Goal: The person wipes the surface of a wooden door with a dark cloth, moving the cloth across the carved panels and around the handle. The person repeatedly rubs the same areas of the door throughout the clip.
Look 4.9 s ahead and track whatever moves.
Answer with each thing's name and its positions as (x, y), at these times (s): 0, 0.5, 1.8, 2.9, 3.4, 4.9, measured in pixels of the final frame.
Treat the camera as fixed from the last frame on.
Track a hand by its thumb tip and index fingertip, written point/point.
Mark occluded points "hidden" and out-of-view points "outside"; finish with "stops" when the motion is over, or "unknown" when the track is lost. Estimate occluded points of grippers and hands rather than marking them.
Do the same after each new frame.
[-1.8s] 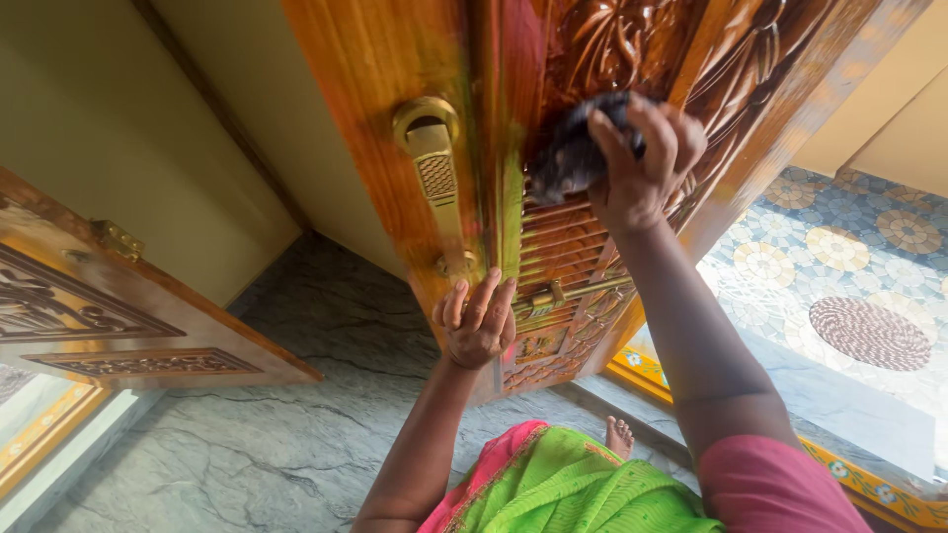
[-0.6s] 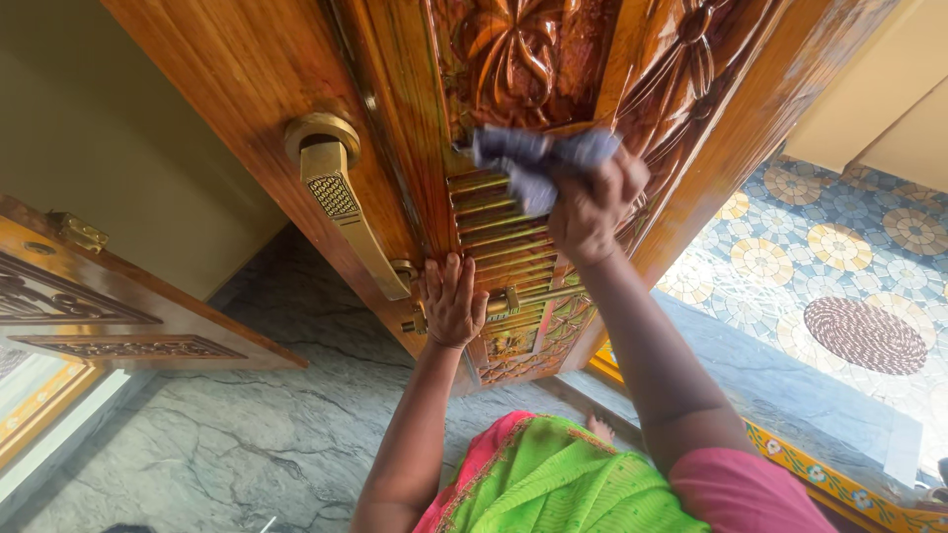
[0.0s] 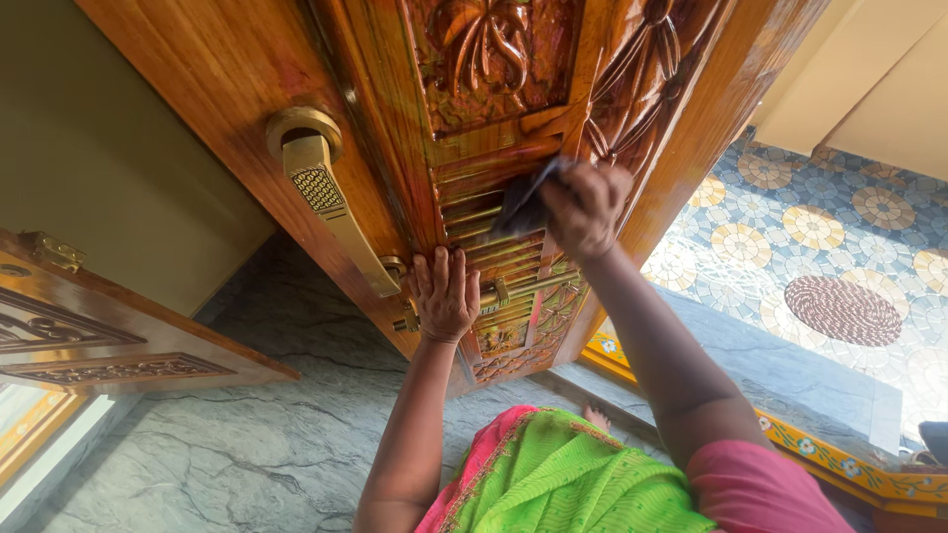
dark blue-grey cloth: (529, 200) (546, 264) (748, 88) (607, 135) (508, 226) (461, 243)
left hand: (477, 275)/(460, 249) (476, 272)/(460, 248) (475, 270)/(460, 246) (475, 276)/(461, 251) (459, 302)/(452, 277) (412, 330)/(402, 313)
right hand: (531, 197)/(542, 190) (549, 257)/(553, 259) (706, 107)/(732, 85) (563, 145)/(602, 98) (501, 223)/(477, 216) (436, 270)/(419, 259)

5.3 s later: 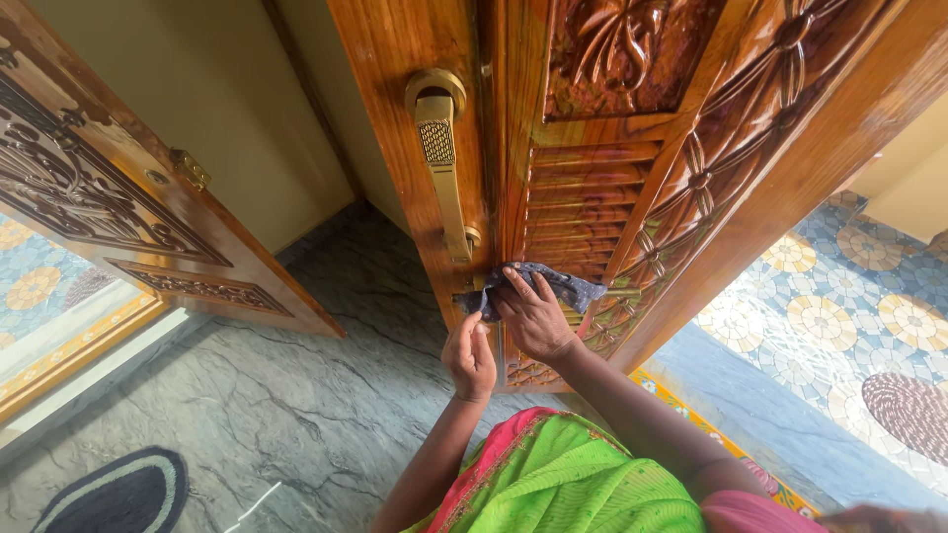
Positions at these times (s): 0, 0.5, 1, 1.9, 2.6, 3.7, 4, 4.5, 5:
dark blue-grey cloth: (533, 289) (481, 309) (360, 224) (443, 199) (474, 279) (535, 258) (512, 282) (515, 133) (515, 237)
left hand: (477, 325)/(476, 313) (503, 339)/(491, 310) (407, 247)/(396, 231) (455, 233)/(469, 197) (508, 293)/(506, 271) (546, 241)/(535, 208) (530, 273)/(526, 244) (581, 93)/(558, 32) (557, 222)/(536, 194)
right hand: (510, 319)/(497, 297) (509, 329)/(494, 308) (541, 271)/(548, 233) (536, 259)/(539, 235) (535, 262)/(539, 237) (555, 263)/(555, 251) (563, 259)/(554, 244) (568, 260)/(559, 248) (559, 271)/(557, 259)

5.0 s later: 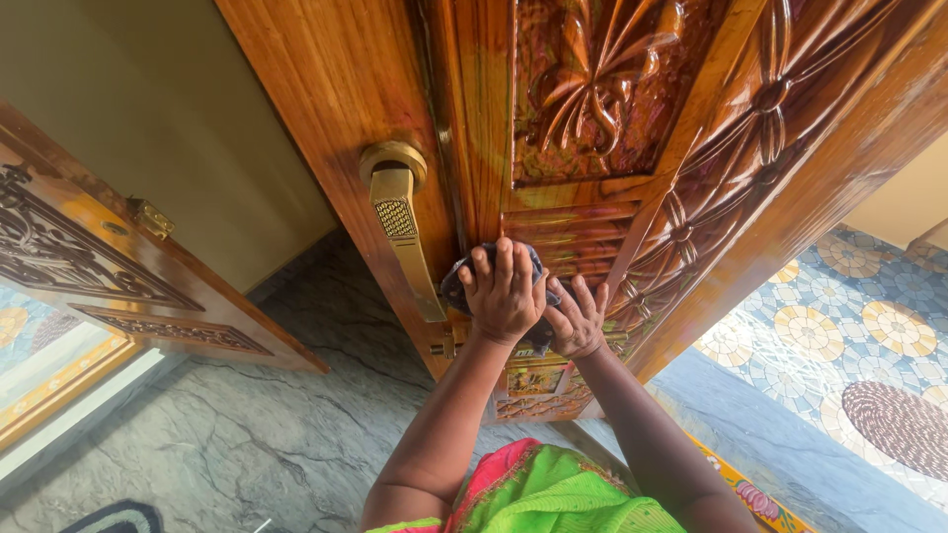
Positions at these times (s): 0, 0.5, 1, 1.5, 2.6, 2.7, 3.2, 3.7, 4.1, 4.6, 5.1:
dark blue-grey cloth: (501, 284) (500, 330) (515, 334) (587, 220) (613, 191) (603, 167) (561, 323) (668, 192) (624, 278) (617, 301) (627, 223)
left hand: (544, 267)/(520, 240) (517, 334)/(513, 304) (509, 337)/(484, 298) (544, 263)/(522, 244) (546, 245)/(577, 215) (541, 221)/(574, 192) (529, 349)/(547, 326) (610, 241)/(636, 203) (597, 309)/(617, 281) (583, 337)/(601, 313) (502, 323)/(498, 294)
right hand: (549, 311)/(546, 301) (551, 328)/(543, 310) (524, 365)/(544, 338) (578, 251)/(572, 228) (596, 252)/(587, 226) (594, 241)/(580, 206) (570, 362)/(552, 332) (651, 246)/(650, 224) (612, 298)/(613, 286) (613, 326)/(609, 309) (583, 236)/(607, 224)

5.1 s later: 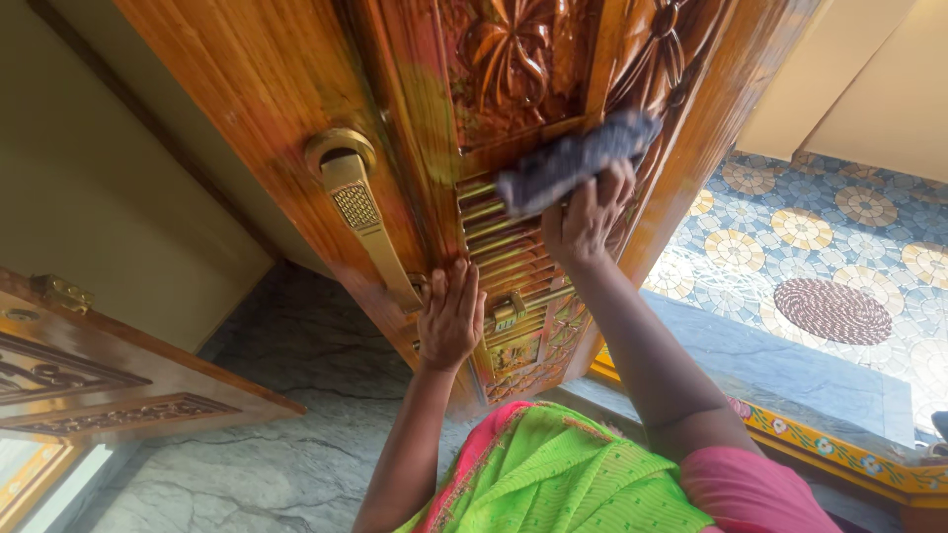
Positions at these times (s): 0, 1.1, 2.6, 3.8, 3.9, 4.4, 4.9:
dark blue-grey cloth: (578, 160) (487, 216) (578, 215) (645, 106) (681, 51) (599, 247) (710, 78)
left hand: (482, 294)/(472, 266) (472, 342)/(459, 311) (488, 279)/(478, 255) stops
right hand: (541, 184)/(561, 166) (461, 231)/(436, 218) (563, 216)/(568, 187) (633, 119)/(638, 100) (662, 76)/(664, 57) (597, 258)/(579, 256) (686, 85)/(708, 65)

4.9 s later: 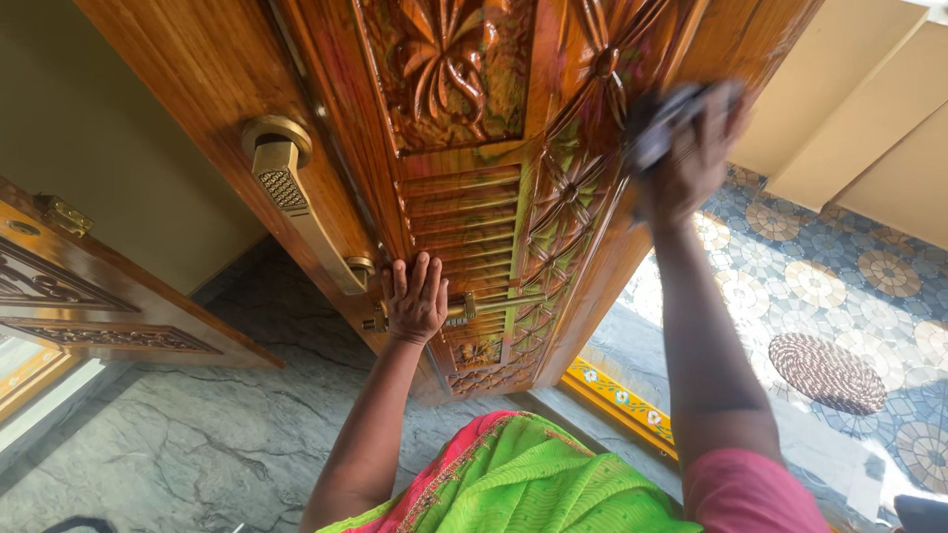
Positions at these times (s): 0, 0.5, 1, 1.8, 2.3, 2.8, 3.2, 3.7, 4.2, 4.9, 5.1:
dark blue-grey cloth: (674, 126) (611, 260) (583, 235) (484, 281) (484, 297) (493, 298) (487, 290) (403, 138) (441, 278) (415, 157) (398, 165)
left hand: (445, 282)/(437, 258) (444, 283)/(438, 260) (445, 285)/(440, 260) (487, 336)/(474, 307) (473, 324)/(460, 294) (511, 306)/(473, 285) (497, 292)/(462, 267) (434, 146)/(374, 91) (461, 276)/(425, 253) (459, 172)/(412, 118) (443, 176)/(357, 139)
right hand: (654, 128)/(668, 113) (603, 248)/(621, 226) (585, 226)/(582, 208) (463, 298)/(462, 274) (473, 319)/(466, 303) (545, 216)/(568, 185) (545, 228)/(571, 196) (545, 227)/(573, 195) (548, 224)/(574, 192) (547, 232)/(573, 200) (546, 232)/(574, 202)

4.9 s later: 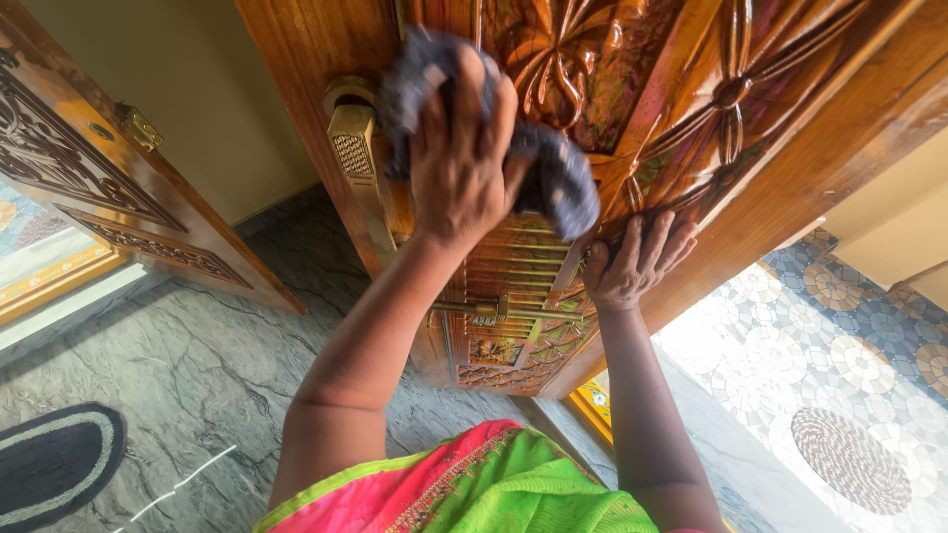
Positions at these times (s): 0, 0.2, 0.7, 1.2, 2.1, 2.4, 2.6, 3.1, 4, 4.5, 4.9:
dark blue-grey cloth: (492, 133) (472, 138) (498, 286) (490, 154) (490, 284) (495, 278) (510, 202) (526, 230) (512, 352) (472, 176) (471, 272)
left hand: (532, 159)/(500, 90) (516, 160)/(437, 102) (518, 291)/(506, 265) (533, 179)/(517, 124) (519, 293)/(519, 268) (526, 284)/(523, 255) (551, 216)/(539, 163) (567, 238)/(554, 194) (497, 309)/(505, 308) (502, 189)/(494, 164) (520, 290)/(514, 270)

